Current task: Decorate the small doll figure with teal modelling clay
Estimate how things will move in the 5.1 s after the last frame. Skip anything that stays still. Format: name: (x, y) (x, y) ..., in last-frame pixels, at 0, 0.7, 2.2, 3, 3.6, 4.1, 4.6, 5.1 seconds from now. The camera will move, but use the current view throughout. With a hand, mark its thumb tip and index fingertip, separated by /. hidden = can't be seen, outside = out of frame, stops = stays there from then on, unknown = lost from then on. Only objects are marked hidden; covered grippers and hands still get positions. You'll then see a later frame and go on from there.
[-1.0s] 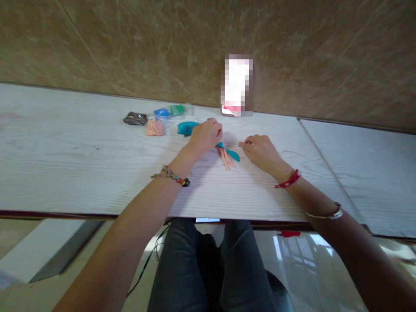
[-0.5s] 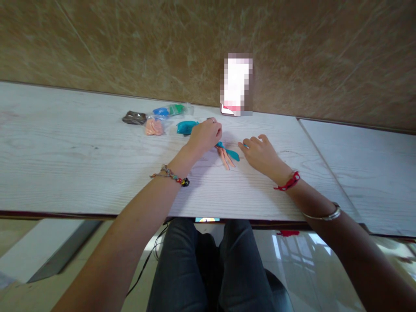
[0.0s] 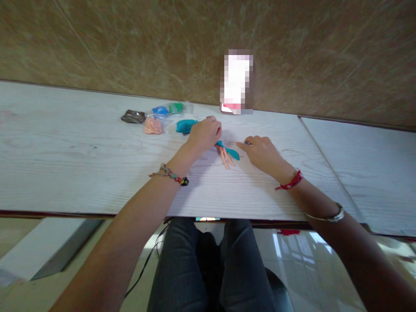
left hand: (218, 128)/(217, 133) (218, 129)/(217, 133) (235, 147)/(238, 146) (238, 149)/(239, 147) stops
right hand: (247, 149)/(236, 145) (252, 149)/(242, 146) (255, 148)/(243, 141) (255, 149)/(244, 148) (255, 151)/(243, 149) (253, 152)/(245, 151) (258, 149)/(244, 146) (263, 146)/(248, 141)

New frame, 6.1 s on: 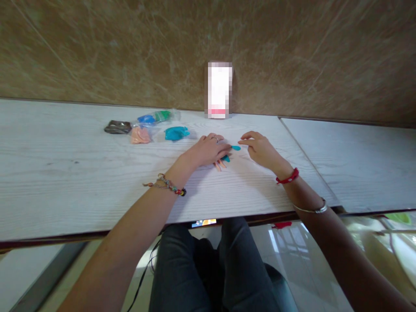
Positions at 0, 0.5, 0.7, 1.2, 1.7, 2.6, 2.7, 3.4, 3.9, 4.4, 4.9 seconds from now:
left hand: (228, 153)/(229, 149) (228, 152)/(230, 149) (228, 152)/(229, 149) (229, 153)/(229, 147) (233, 156)/(234, 150) (219, 134)/(217, 137) (218, 136)/(216, 138) stops
right hand: (249, 148)/(236, 148) (248, 146)/(235, 145) (245, 152)/(235, 153) (248, 149)/(239, 152) (247, 155)/(238, 155) (235, 150)/(232, 151) (235, 149)/(233, 151) (241, 150)/(237, 146) (242, 147)/(238, 147) (239, 146)/(240, 147) (234, 148)/(229, 150)

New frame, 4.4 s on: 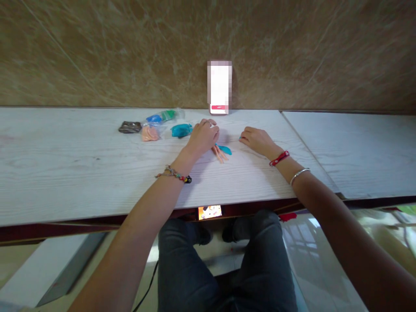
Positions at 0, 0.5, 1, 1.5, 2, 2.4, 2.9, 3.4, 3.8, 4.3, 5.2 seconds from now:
left hand: (217, 132)/(217, 134) (217, 131)/(216, 134) (216, 131)/(218, 132) (216, 129)/(218, 131) (212, 126)/(215, 128) (215, 128)/(217, 131) (213, 126)/(215, 130) (197, 117)/(199, 118) (185, 119)/(185, 117) (204, 136)/(207, 136) (207, 124)/(214, 125)
right hand: (240, 139)/(241, 141) (235, 142)/(231, 144) (239, 141)/(235, 141) (233, 143)/(229, 144) (234, 145)/(227, 141) (235, 146)/(229, 145) (237, 139)/(230, 136) (238, 143)/(231, 142) (235, 142)/(230, 141) (238, 140)/(235, 144) (236, 143)/(230, 144)

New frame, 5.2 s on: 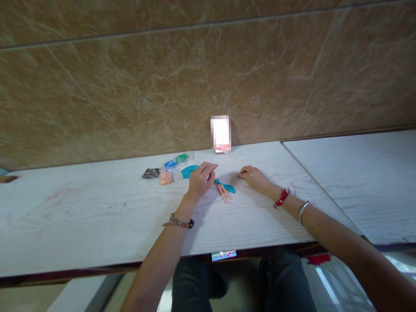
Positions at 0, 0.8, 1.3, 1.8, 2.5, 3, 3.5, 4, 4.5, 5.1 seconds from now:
left hand: (212, 170)/(218, 168) (261, 230)/(270, 213) (259, 223)/(263, 202) (218, 170)/(220, 166) (208, 165)/(213, 166) (212, 166)/(216, 168) (210, 165)/(214, 167) (212, 166)/(215, 169) stops
right hand: (242, 178)/(237, 179) (245, 179)/(242, 180) (247, 175)/(246, 176) (247, 176)/(243, 178) (241, 177)/(235, 175) (240, 180)/(234, 178) (239, 183)/(233, 181) stops

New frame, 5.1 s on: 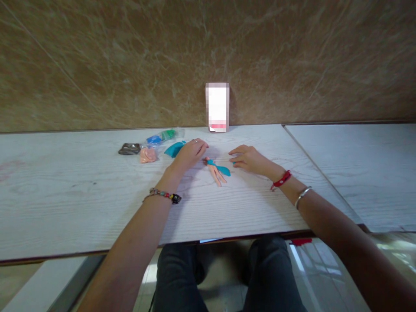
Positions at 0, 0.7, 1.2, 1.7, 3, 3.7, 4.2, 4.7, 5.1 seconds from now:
right hand: (236, 166)/(230, 165) (238, 164)/(233, 164) (237, 164)/(234, 165) (237, 160)/(234, 164) (237, 160)/(234, 160) (238, 165)/(234, 164) (238, 165)/(233, 164) (241, 163)/(233, 161) (242, 160)/(239, 164)

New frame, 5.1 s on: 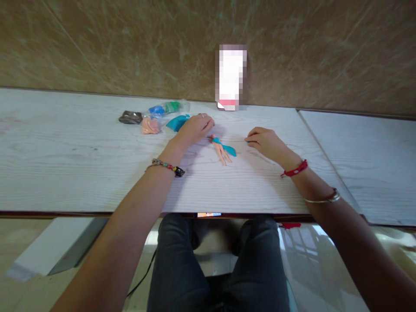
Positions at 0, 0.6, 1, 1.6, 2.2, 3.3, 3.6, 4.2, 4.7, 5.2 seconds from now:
left hand: (212, 123)/(212, 129) (210, 123)/(212, 129) (210, 124)/(211, 130) (211, 124)/(212, 131) (211, 125)/(212, 131) (211, 125)/(212, 132) (211, 125)/(212, 132) (234, 138)/(234, 137) (235, 143)/(238, 141) (235, 143)/(237, 141)
right hand: (248, 141)/(244, 145) (244, 141)/(240, 140) (242, 143)/(239, 142) (242, 141)/(239, 143) (242, 137)/(237, 137) (243, 139)/(241, 141) (248, 138)/(241, 133) (247, 141)/(239, 141) (242, 142)/(238, 146) (244, 142)/(238, 142)

